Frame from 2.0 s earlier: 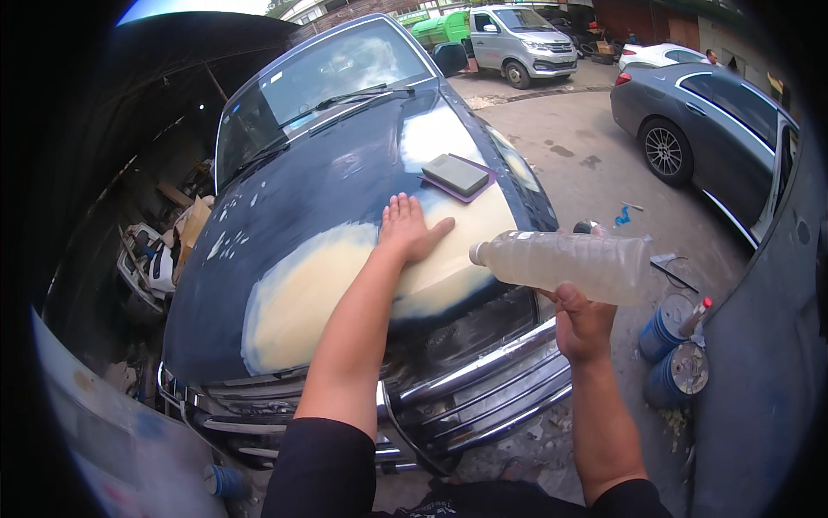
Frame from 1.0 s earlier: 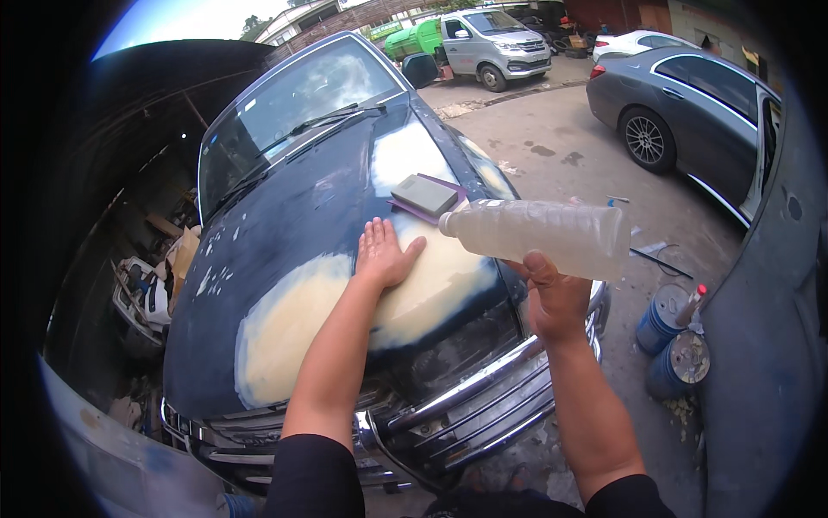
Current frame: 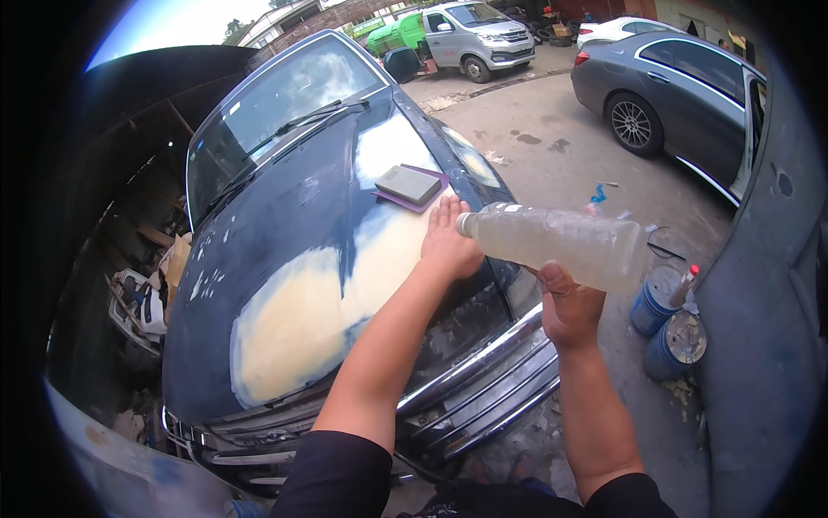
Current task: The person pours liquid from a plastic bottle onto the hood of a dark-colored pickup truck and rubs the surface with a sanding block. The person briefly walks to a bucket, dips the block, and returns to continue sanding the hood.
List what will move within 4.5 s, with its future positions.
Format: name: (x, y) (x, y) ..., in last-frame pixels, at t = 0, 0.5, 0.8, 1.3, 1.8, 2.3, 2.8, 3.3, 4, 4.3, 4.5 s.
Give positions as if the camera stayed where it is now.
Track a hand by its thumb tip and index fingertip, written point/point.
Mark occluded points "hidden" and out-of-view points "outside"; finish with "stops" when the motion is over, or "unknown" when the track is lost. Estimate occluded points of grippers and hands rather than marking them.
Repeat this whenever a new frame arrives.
clear plastic water bottle: (554, 243) (553, 265) (545, 279) (473, 305) (371, 341) (278, 399) (236, 359) (220, 339) (219, 334) stops
gray sanding block: (408, 184) (408, 184) (408, 184) (408, 184) (408, 184) (408, 184) (408, 184) (398, 185) (392, 183) (333, 309) (340, 295)
purple sandpaper sheet: (411, 192) (411, 192) (411, 192) (411, 192) (411, 192) (411, 192) (411, 192) (398, 195) (390, 192) (344, 324) (355, 302)
left hand: (484, 241)/(460, 205) (449, 318)/(467, 292) (394, 352)/(397, 310) (334, 386)/(327, 350) (406, 359)/(404, 310) (329, 394)/(313, 357) (270, 350)/(241, 326) (217, 335)/(226, 321) (217, 330)/(225, 319) stops
right hand: (540, 263)/(582, 211) (547, 285)/(588, 231) (540, 297)/(577, 236) (483, 328)/(522, 244) (402, 352)/(456, 277) (303, 401)/(345, 328) (263, 382)/(248, 310) (404, 213)/(408, 161) (392, 203)/(393, 164) (349, 326)/(327, 279) (338, 292)/(340, 269)

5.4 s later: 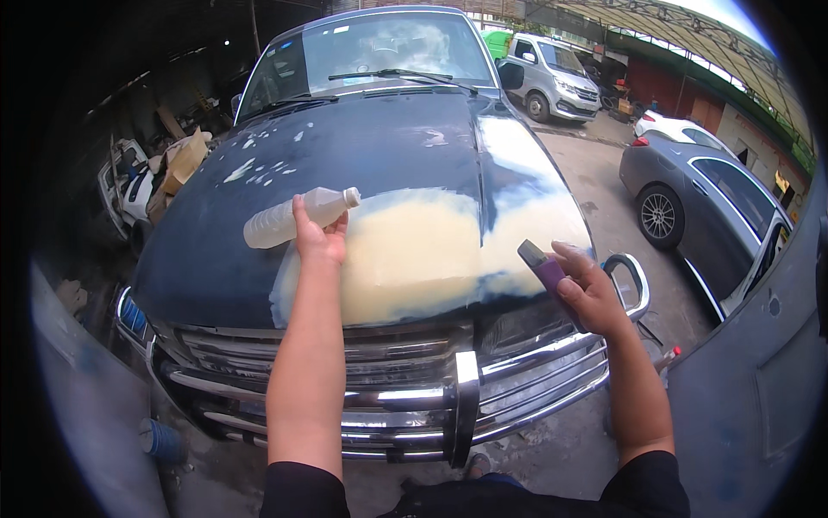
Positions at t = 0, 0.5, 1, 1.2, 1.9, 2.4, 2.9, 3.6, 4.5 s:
clear plastic water bottle: (300, 216) (375, 187) (386, 176) (393, 173) (396, 189) stops
gray sanding block: (546, 269) (627, 284) (634, 286) (621, 281) (546, 241) (516, 264) (537, 263) (508, 279) (510, 281)
purple sandpaper sheet: (551, 278) (632, 296) (639, 299) (625, 294) (532, 244) (487, 266) (483, 282) (475, 276) (480, 281)
left hand: (296, 193)/(313, 199) (368, 155)/(392, 167) (394, 204)/(377, 174) (393, 204)/(385, 175) (527, 244)/(510, 233) (502, 259)/(496, 246) (461, 266)/(477, 255) (457, 270)/(481, 258) unknown
right hand: (560, 284)/(555, 245) (642, 299)/(632, 269) (649, 301)/(637, 271) (637, 296)/(623, 264) (537, 258)/(557, 223) (513, 301)/(541, 243) (523, 303)/(547, 241) (492, 318)/(524, 247) (495, 320)/(526, 248)

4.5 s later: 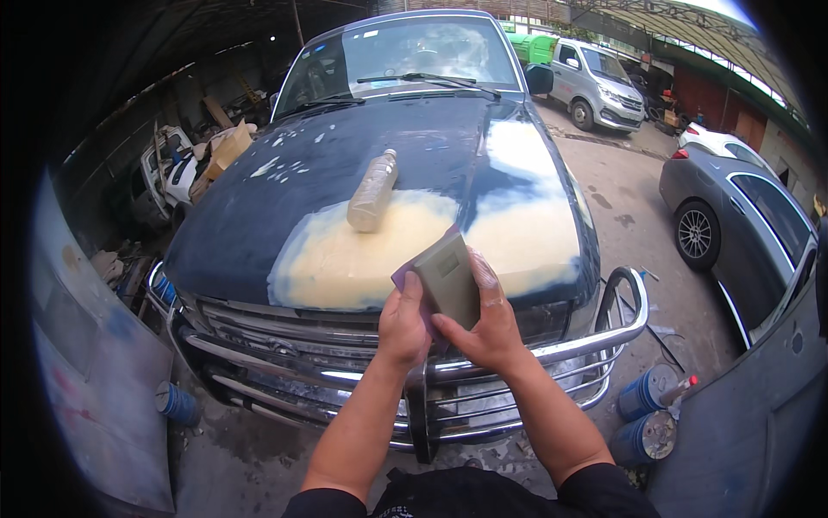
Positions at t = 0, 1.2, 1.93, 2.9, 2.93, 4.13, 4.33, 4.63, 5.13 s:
clear plastic water bottle: (373, 192) (373, 192) (373, 192) (373, 192) (373, 192) (373, 192) (373, 192) (373, 193) (305, 192)
gray sanding block: (449, 281) (447, 282) (445, 279) (458, 281) (458, 280) (540, 294) (561, 308) (554, 329) (497, 330)
purple sandpaper sheet: (420, 278) (416, 279) (416, 277) (425, 280) (425, 279) (525, 300) (545, 313) (537, 333) (478, 335)
right hand: (440, 318)/(472, 250) (438, 318)/(471, 252) (440, 317)/(466, 252) (470, 296)/(487, 246) (468, 300)/(483, 248) (532, 325)/(551, 274) (548, 337)/(571, 287) (542, 356)/(567, 308) (494, 359)/(505, 305)

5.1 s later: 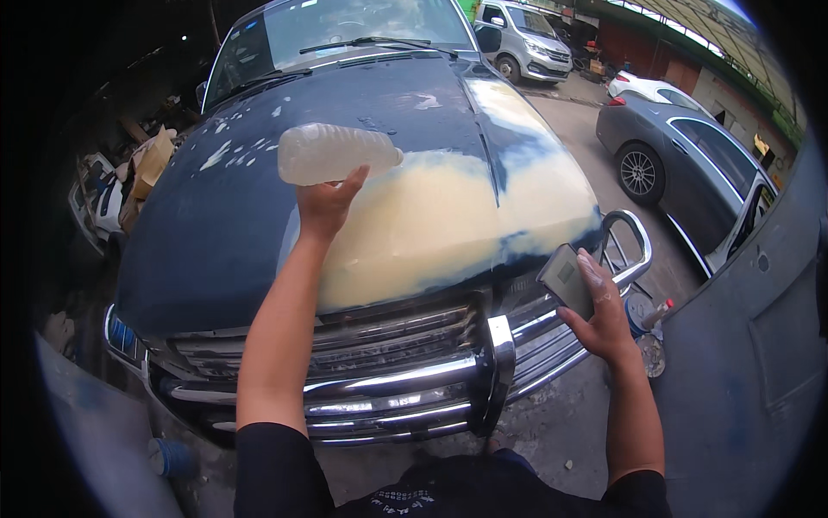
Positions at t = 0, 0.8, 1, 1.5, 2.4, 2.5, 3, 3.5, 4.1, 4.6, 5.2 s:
clear plastic water bottle: (336, 154) (320, 227) (315, 229) (313, 227) (322, 229) (326, 226) (326, 227) (324, 232) (308, 245) (301, 259) (242, 266)
gray sanding block: (569, 282) (470, 264) (509, 253) (520, 252) (522, 253) (495, 265) (458, 278) (449, 282) (494, 259) (476, 272) (374, 295)
purple sandpaper sheet: (551, 291) (462, 292) (488, 235) (509, 233) (508, 235) (485, 246) (452, 258) (440, 261) (478, 243) (462, 256) (362, 277)
left hand: (361, 166)/(348, 145) (268, 239)/(283, 215) (264, 242)/(278, 216) (263, 245)/(275, 217) (269, 239)/(278, 215) (269, 234)/(281, 210) (264, 237)/(279, 210) (262, 238)/(276, 211) (261, 239)/(277, 210) (268, 233)/(289, 208) (209, 255)/(225, 226)
right hand: (566, 311)/(579, 258) (490, 285)/(457, 258) (523, 273)/(493, 251) (532, 267)/(502, 274) (527, 270)/(500, 269) (504, 282)/(475, 282) (483, 293)/(450, 298) (472, 296)/(436, 302) (502, 273)/(471, 284) (484, 288)/(453, 298) (399, 311)/(366, 319)

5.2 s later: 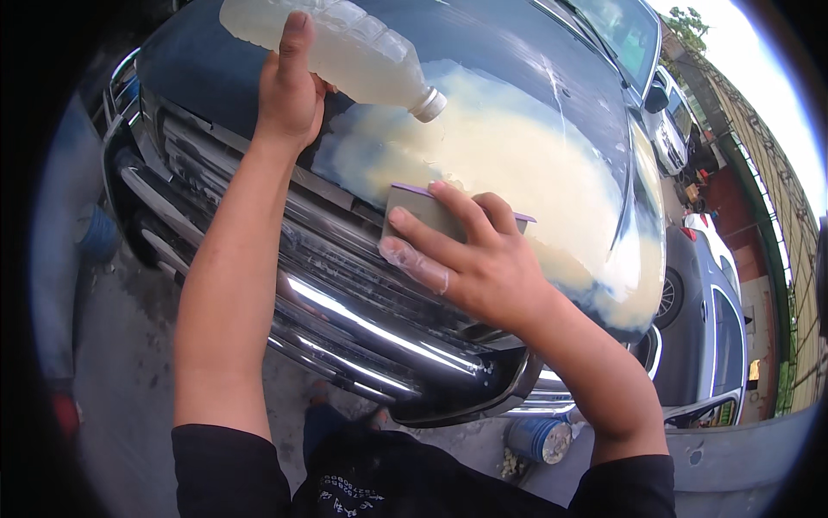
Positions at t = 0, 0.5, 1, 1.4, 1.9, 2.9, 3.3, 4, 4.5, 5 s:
clear plastic water bottle: (334, 49) (322, 54) (294, 38) (293, 35) (281, 32) (275, 33) (275, 34) (267, 35) (268, 30) (277, 26)
gray sanding block: (437, 228) (399, 211) (393, 196) (424, 228) (377, 194) (334, 155) (332, 155) (341, 152) (340, 194) (390, 109)
purple sandpaper sheet: (440, 197) (404, 180) (388, 164) (423, 197) (378, 166) (294, 175) (292, 174) (303, 164) (301, 196) (358, 111)
left hand: (280, 26)/(326, 16) (295, 54)/(303, 28) (247, 15)/(293, 8) (257, 16)/(303, 17) (247, 9)/(288, 12) (236, 19)/(278, 5) (235, 18)/(274, 4) (234, 18)/(277, 9) (237, 14)/(279, 13) (241, 10)/(285, 7)
right hand: (450, 266)/(408, 248) (419, 254)/(377, 232) (405, 238)/(362, 214) (415, 252)/(375, 233) (379, 230)/(336, 202) (338, 201)/(306, 165) (336, 198)/(308, 160) (338, 194)/(319, 157) (344, 213)/(318, 164) (367, 147)/(393, 87)

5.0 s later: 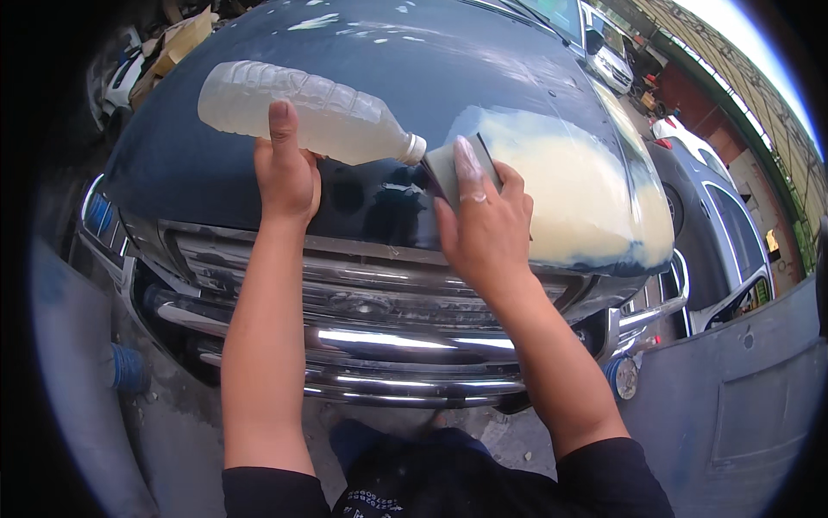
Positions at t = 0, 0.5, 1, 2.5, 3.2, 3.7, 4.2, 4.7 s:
clear plastic water bottle: (308, 113) (335, 82) (324, 82) (323, 90) (332, 85) stops
gray sanding block: (462, 172) (478, 160) (475, 144) (434, 242) (534, 166) (537, 186) (496, 205) (417, 222)
purple sandpaper sheet: (432, 180) (455, 157) (457, 139) (406, 240) (520, 151) (521, 170) (476, 190) (391, 210)
left hand: (270, 104)/(295, 88) (324, 64)/(345, 69) (310, 67)/(334, 69) (312, 75)/(333, 75) (319, 71)/(341, 70) stops
right hand: (449, 208)/(462, 153) (456, 192)/(487, 148) (455, 173)/(491, 131) (421, 253)/(445, 204) (502, 181)/(542, 153) (501, 195)/(545, 170) (454, 216)/(495, 186) (404, 234)/(436, 200)

